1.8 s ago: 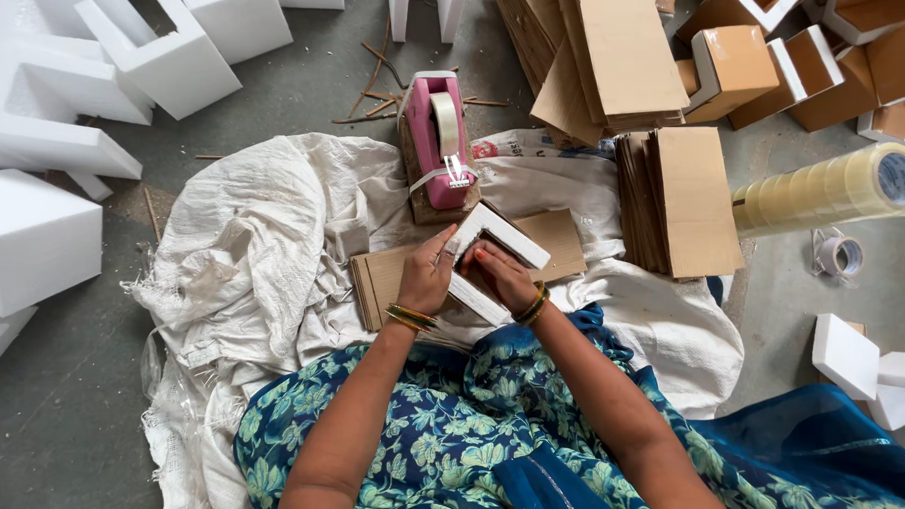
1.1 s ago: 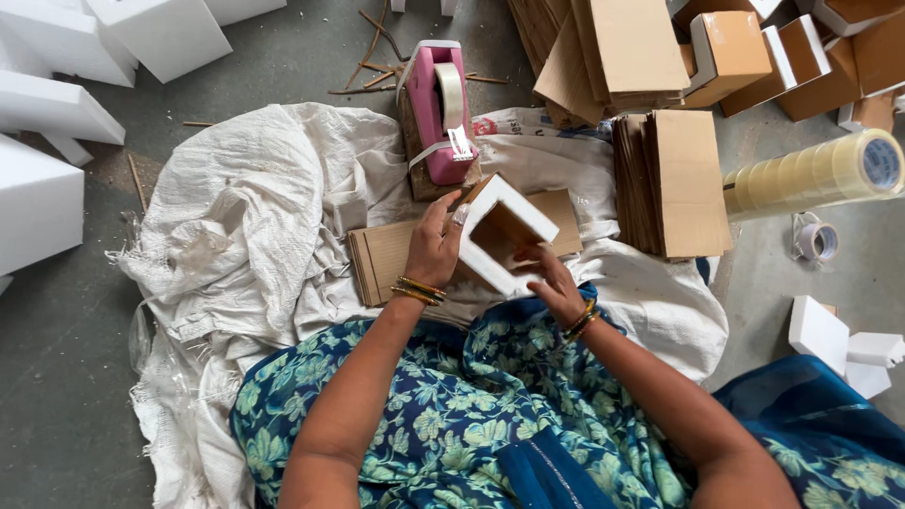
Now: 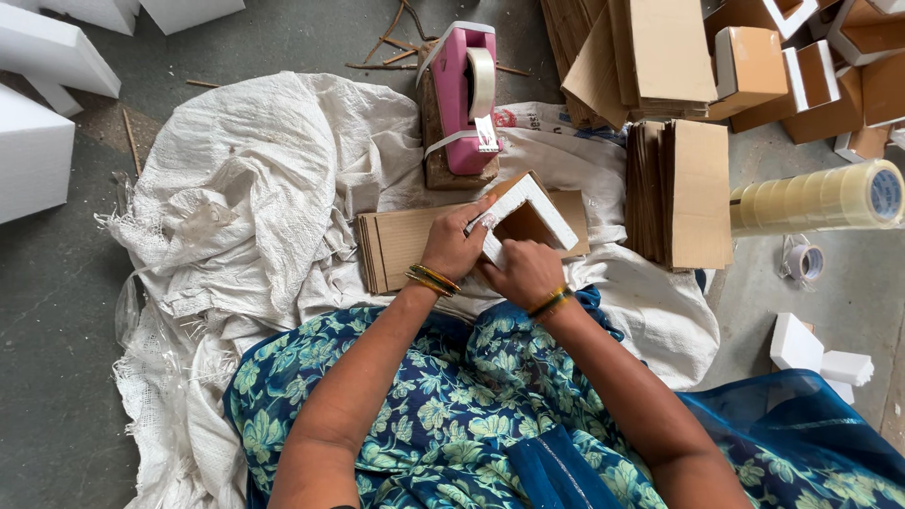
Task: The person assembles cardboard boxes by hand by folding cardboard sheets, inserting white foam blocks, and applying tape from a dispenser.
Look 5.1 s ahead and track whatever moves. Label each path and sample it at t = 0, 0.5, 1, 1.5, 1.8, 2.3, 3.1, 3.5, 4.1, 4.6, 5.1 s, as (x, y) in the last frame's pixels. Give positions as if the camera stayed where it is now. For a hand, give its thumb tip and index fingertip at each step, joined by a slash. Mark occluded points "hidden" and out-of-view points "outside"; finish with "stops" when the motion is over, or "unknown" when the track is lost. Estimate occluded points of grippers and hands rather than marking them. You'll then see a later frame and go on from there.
cardboard-covered U-shaped foam block: (526, 222) (524, 228) (525, 215) (579, 220) (553, 232) (541, 236) (520, 238) (767, 62) outside stops
white U-shaped foam block: outside outside outside outside outside outside outside outside outside outside (510, 241)
left hand: (485, 222)/(492, 196) (488, 214)/(491, 192) (483, 211)/(486, 195) (519, 280)/(525, 232) (522, 279)/(521, 248) (503, 253)/(504, 228) (496, 233)/(488, 241) (431, 181)/(441, 207) (456, 196)/(457, 208) (393, 214)/(386, 208) (410, 230)/(400, 231)
right hand: (484, 266)/(511, 262) (503, 297)/(514, 254) (480, 251)/(501, 245) (613, 216)/(598, 210) (579, 239)/(569, 229) (567, 231)/(555, 230) (560, 214)/(545, 228) (800, 88)/(755, 94) outside outside (533, 230)/(531, 193)

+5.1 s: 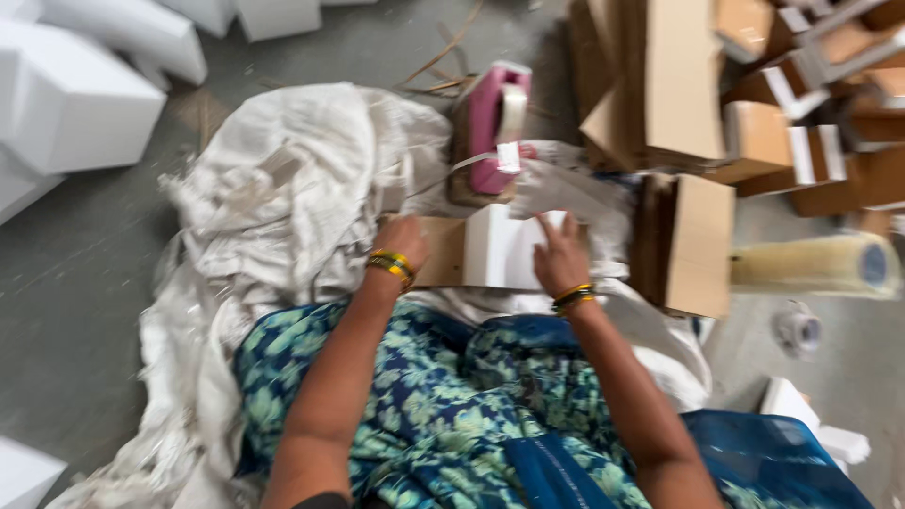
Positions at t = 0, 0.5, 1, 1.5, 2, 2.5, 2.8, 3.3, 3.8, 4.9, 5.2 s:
white U-shaped foam block: (512, 249) (513, 245) (472, 237) (479, 244) (508, 240) (528, 255) (506, 239) stops
long cardboard strip: (452, 252) (501, 261) (523, 246) (520, 252) (539, 263) (523, 213) (513, 302) (518, 299) (526, 297) (522, 302) (521, 303)
bundle of short cardboard sheets: (699, 245) (699, 245) (699, 245) (699, 245) (699, 245) (699, 245) (699, 245) (699, 245) (699, 245) (691, 222) (751, 185)
left hand: (423, 235)/(414, 235) (452, 232)/(442, 222) (446, 255)/(423, 216) (461, 246)/(427, 211) (494, 260)/(455, 213) (497, 306)/(516, 216) (492, 236)/(468, 183) (478, 215)/(482, 206) stops
right hand: (535, 247)/(536, 213) (525, 241)/(521, 207) (571, 230)/(568, 224) (562, 251)/(568, 245) (545, 240)/(544, 227) (534, 238)/(544, 197) (508, 233)/(511, 201) (538, 216)/(536, 203) (657, 237)/(718, 229) (699, 234)/(705, 225) (729, 234)/(750, 223)

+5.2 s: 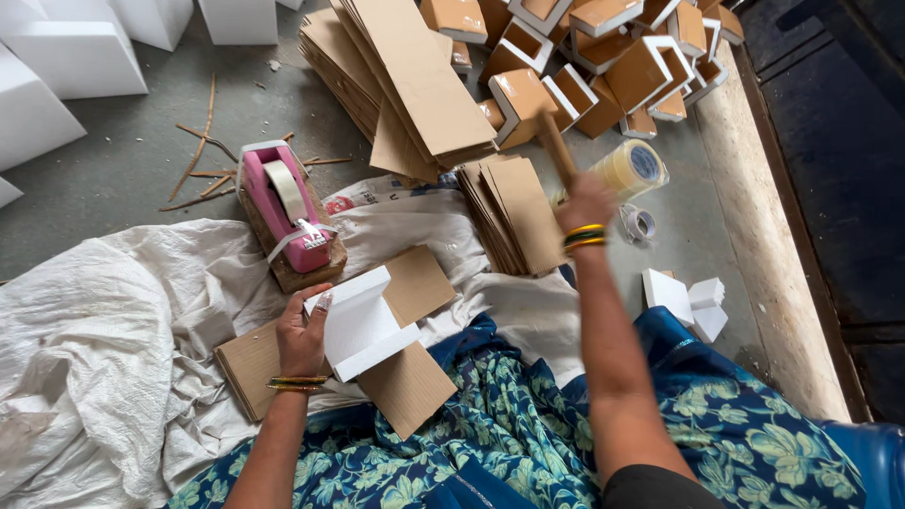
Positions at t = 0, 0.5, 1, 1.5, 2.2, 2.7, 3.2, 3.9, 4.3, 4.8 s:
white U-shaped foam block: (362, 322) (357, 322) (370, 320) (353, 358) (351, 317) (367, 319) (387, 324) (375, 325) stops
long cardboard strip: (402, 383) (400, 382) (405, 388) (400, 406) (404, 399) (404, 399) (415, 396) stops
bundle of short cardboard sheets: (559, 153) (517, 208) (529, 215) stops
short orange cardboard sheet: hidden (515, 201) (427, 188) (370, 326) (380, 328) (376, 317) (393, 325) (370, 331) stops
left hand: (326, 299)/(327, 289) (321, 297)/(323, 285) (330, 298)/(323, 279) (341, 313)/(325, 285) (345, 315)/(322, 289) (349, 319)/(326, 289) (344, 316)/(324, 285) (332, 325)/(309, 290) (340, 323)/(320, 298) (347, 312)/(320, 293)
right hand: (564, 200)/(574, 183) (507, 225)/(552, 181) (451, 255)/(458, 182) (371, 382)/(357, 333) (387, 361)/(381, 328) (365, 366)/(388, 364) (412, 306)/(407, 302) (397, 314)/(392, 309) (373, 296)/(352, 282) (378, 299)/(356, 277)

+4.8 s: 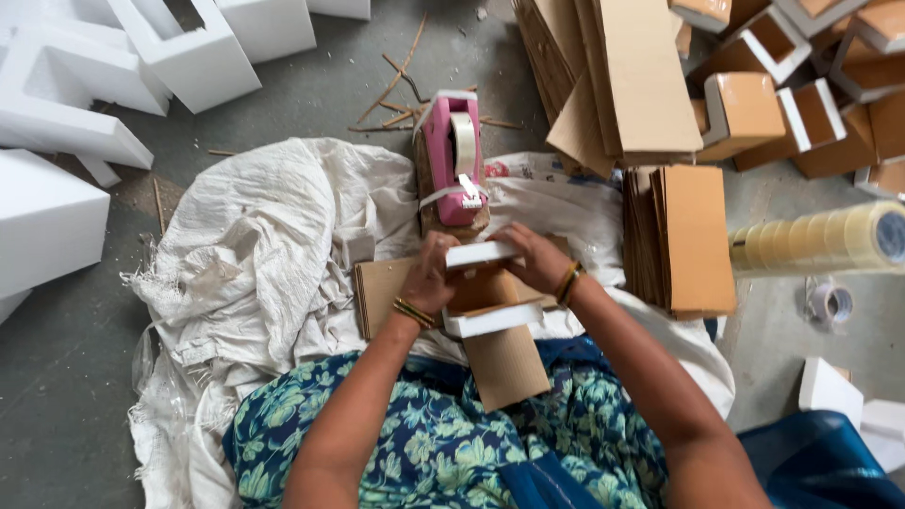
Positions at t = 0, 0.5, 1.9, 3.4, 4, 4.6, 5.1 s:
white U-shaped foam block: (488, 288) (483, 283) (488, 286) (475, 271) (473, 276) (470, 280) (473, 285)
long cardboard strip: (505, 365) (504, 359) (510, 359) (488, 349) stops
short orange cardboard sheet: (484, 288) (478, 283) (484, 286) (471, 276) (469, 279) stops
left hand: (471, 267)/(456, 240) (446, 272)/(444, 243) (468, 266)/(468, 241) (460, 253)/(464, 219) (460, 257)/(464, 222) (459, 263)/(463, 229) (461, 265)/(467, 230)
right hand: (502, 265)/(490, 238) (502, 261)/(492, 235) (504, 263)/(500, 229) (488, 244)/(483, 250) (491, 268)/(493, 255) (493, 286)/(486, 291) (484, 261)/(478, 270)

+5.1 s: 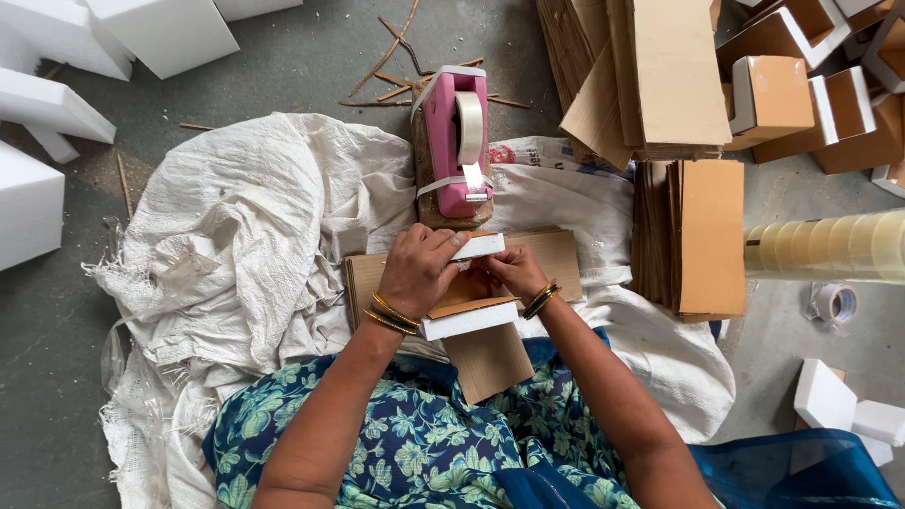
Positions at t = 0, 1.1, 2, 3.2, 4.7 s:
left hand: (457, 268)/(466, 232) (455, 277)/(463, 244) (461, 274)/(470, 237) (448, 258)/(434, 224) (453, 282)/(413, 240)
right hand: (482, 259)/(474, 269) (476, 233)/(476, 235) (489, 262)/(480, 240) (496, 265)/(485, 236) (466, 256)/(468, 228)

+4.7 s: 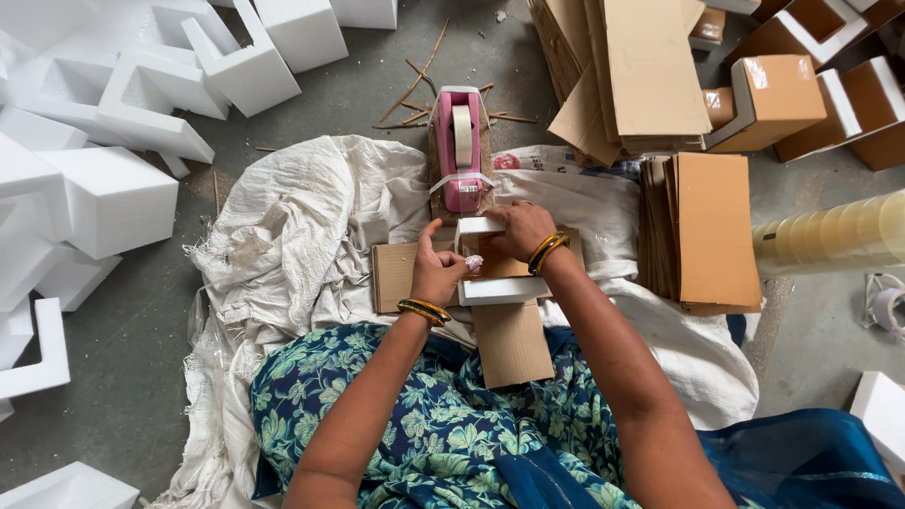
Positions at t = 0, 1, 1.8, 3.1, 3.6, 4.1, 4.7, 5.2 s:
white U-shaped foam block: (495, 263) (499, 268) (502, 254) (518, 259) (520, 257) (519, 300) (515, 275) (519, 277)
long cardboard strip: (511, 341) (514, 349) (516, 334) (497, 330) (496, 329) (493, 264) (490, 184) (516, 194)
short orange cardboard sheet: (496, 260) (493, 266) (499, 252) (514, 249) (514, 248) (511, 262) (507, 277) (510, 289)
left hand: (473, 262)/(440, 227) (473, 210)/(469, 216) (463, 218)/(449, 206) (472, 254)/(485, 259) (484, 252)/(489, 257) (502, 283)/(500, 270) (483, 253)/(472, 217) (472, 262)/(480, 218)
right hand: (487, 240)/(488, 216) (494, 248)/(487, 226) (501, 238)/(491, 206) (543, 246)/(548, 219) (540, 245)/(546, 217) (532, 285)/(494, 228) (539, 264)/(532, 261) (525, 251)/(533, 215)

